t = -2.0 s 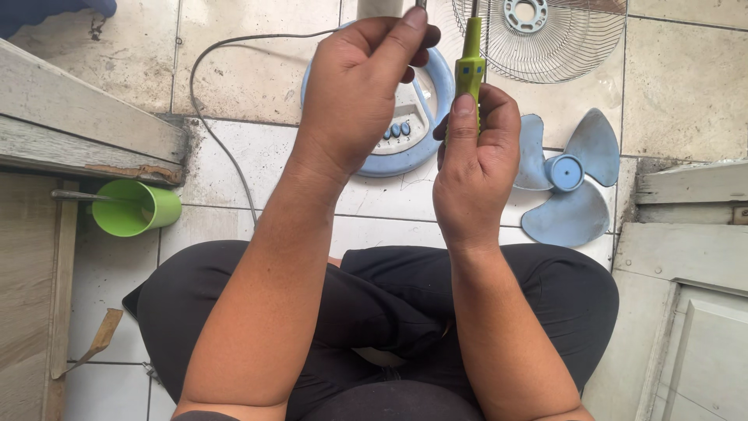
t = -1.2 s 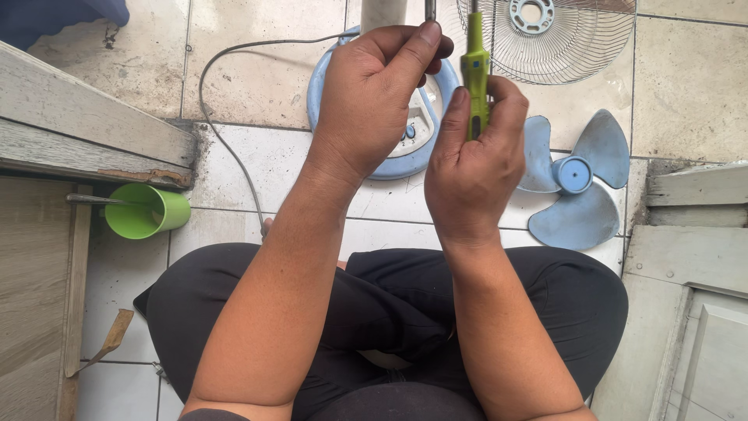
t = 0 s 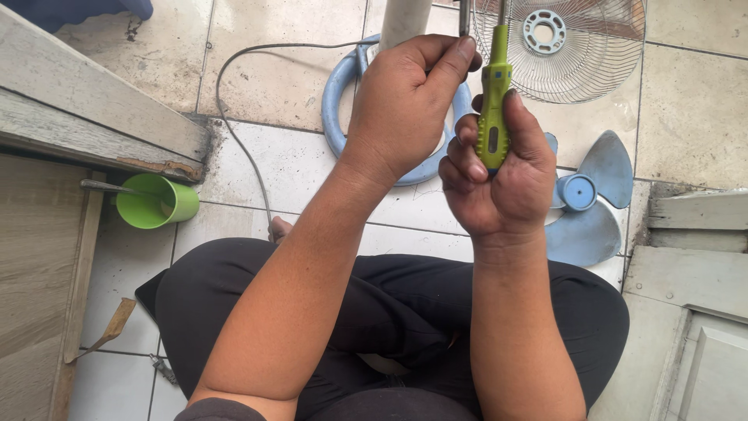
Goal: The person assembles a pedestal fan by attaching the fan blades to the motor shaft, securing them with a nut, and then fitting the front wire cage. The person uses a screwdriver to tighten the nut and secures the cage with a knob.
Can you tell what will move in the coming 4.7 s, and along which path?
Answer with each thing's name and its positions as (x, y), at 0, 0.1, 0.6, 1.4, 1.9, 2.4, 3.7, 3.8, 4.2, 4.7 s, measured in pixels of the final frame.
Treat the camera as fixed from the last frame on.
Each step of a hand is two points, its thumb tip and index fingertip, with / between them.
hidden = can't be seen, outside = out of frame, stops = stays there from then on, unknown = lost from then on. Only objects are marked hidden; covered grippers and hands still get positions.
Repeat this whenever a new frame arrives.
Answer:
green-handled screwdriver: (498, 66) (497, 66) (498, 65) (499, 61) (315, 193) (286, 201) (327, 188) stops
blue three-blade fan propeller: (577, 192) (577, 192) (577, 192) (577, 192) (577, 192) (577, 192) (581, 186) (592, 187) (666, 135) (525, 95)
left hand: (470, 44)/(477, 56) (470, 47)/(478, 61) (469, 46)/(476, 62) (467, 42)/(461, 58) (482, 116)/(441, 120) (447, 115)/(406, 107) (453, 148)/(411, 119) (452, 146)/(411, 117) (430, 108)/(406, 83) (431, 65)/(412, 42)
right hand: (513, 100)/(490, 100) (504, 95)/(493, 95) (505, 91)/(496, 97) (520, 83)/(477, 95) (351, 209)/(357, 195) (279, 227)/(290, 229) (560, 205)/(588, 172) (569, 200)/(604, 169) (562, 156)/(681, 132) (438, 130)/(493, 108)

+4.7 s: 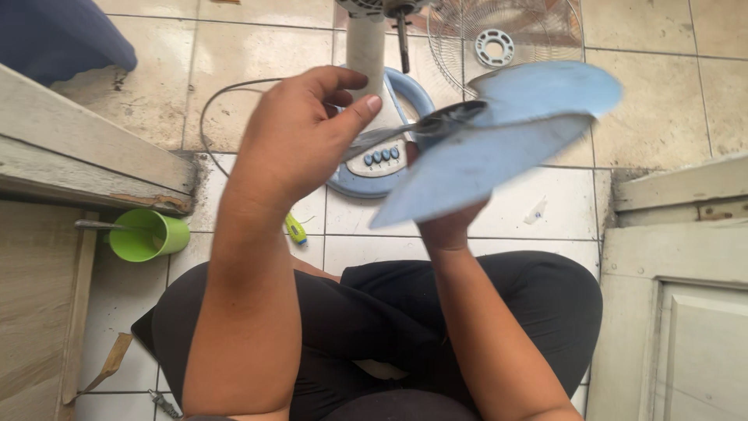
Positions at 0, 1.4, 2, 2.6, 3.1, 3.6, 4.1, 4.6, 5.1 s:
blue three-blade fan propeller: (467, 126) (432, 155) (553, 186) (559, 190) stops
round wire fan cage: (494, 48) (494, 48) (494, 48) outside outside (375, 14) (381, 39) (396, 39) outside
left hand: (379, 104)/(362, 81) (372, 110)/(352, 82) (392, 113)/(364, 94) (405, 145)/(374, 131) outside (202, 35)/(175, 54) (269, 105)/(283, 117) (307, 115)/(319, 121) (314, 96)/(322, 105)
right hand: (406, 155)/(453, 131) (410, 182)/(455, 138) (547, 188)/(569, 171) (550, 87)/(555, 78) (621, 85)/(631, 58) (550, 85)/(554, 56) (605, 48)/(621, 24) (528, 79)/(528, 84) (523, 34)/(525, 43)

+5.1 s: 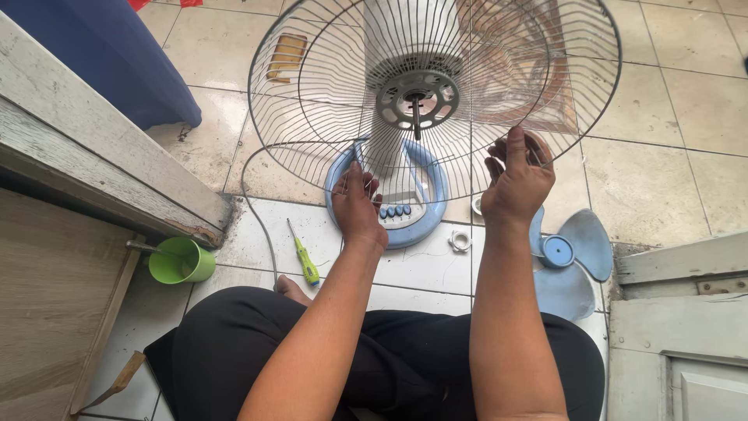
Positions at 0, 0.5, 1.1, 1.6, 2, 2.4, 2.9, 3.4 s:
round wire fan cage: (417, 99) (426, 94) (425, 96) (430, 95) (439, 89) (432, 93) (422, 99) (382, 107)
left hand: (352, 165)/(357, 172) (359, 161)/(358, 166) (359, 152)/(347, 162) (391, 144)/(408, 156) (413, 141)/(432, 158) (420, 148)/(434, 154) stops
right hand: (516, 129)/(519, 135) (521, 127)/(521, 132) (511, 120)/(512, 123) (505, 115)/(505, 117) (505, 114)/(505, 116) (498, 117)/(497, 119) (505, 114)/(504, 115) (503, 112)/(504, 112)

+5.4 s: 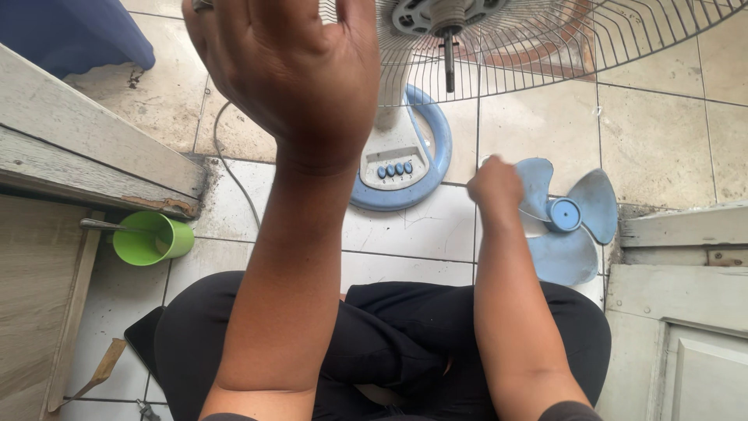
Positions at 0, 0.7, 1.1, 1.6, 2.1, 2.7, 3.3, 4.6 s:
round wire fan cage: (448, 9) outside outside outside outside outside stops
white plastic ring nut: hidden (445, 45) (433, 8) outside (420, 24) (434, 4) outside outside
right hand: (475, 178)/(490, 166) (421, 58)/(476, 48) (415, 30)/(466, 26) (430, 15)/(470, 22) (467, 6)/(479, 21) (417, 33)/(483, 14) (439, 3)/(479, 11) (415, 10)/(468, 10)

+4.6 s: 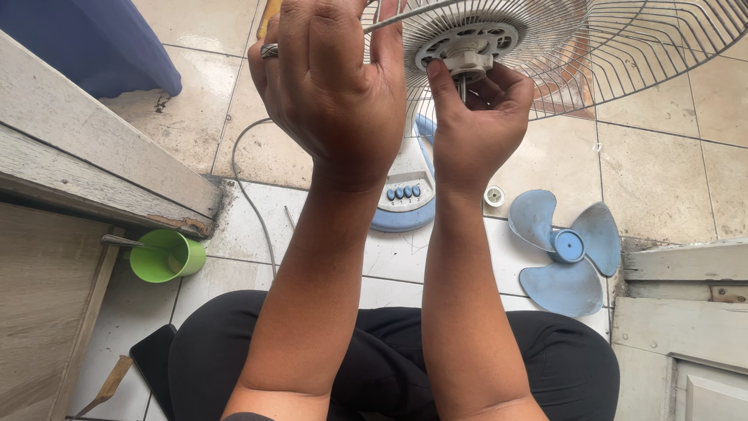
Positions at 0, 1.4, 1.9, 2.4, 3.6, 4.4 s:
right hand: (436, 64)/(482, 64) (480, 61)/(464, 64) (503, 57)/(470, 61) (504, 58)/(459, 71) (480, 63)/(418, 73) (495, 124)/(496, 81)

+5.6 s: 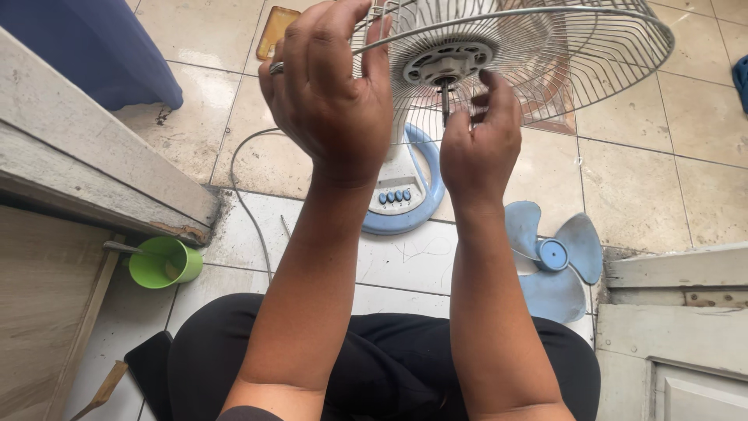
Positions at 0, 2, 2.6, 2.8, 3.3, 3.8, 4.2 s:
blue three-blade fan propeller: (553, 254) (553, 254) (553, 254) (553, 254) (553, 254) (553, 254) (580, 240)
round wire fan cage: (448, 61) hidden hidden (506, 58) (503, 51) (511, 62) (536, 46)
white plastic ring nut: (445, 70) hidden (500, 68) (520, 62) (513, 55) (510, 62) (510, 62)
right hand: (460, 102)/(472, 78) (494, 53)/(492, 77) (509, 53)/(484, 70) (472, 59)/(510, 57) (477, 46)/(497, 52) (490, 109)/(506, 100) (568, 252)/(590, 225)

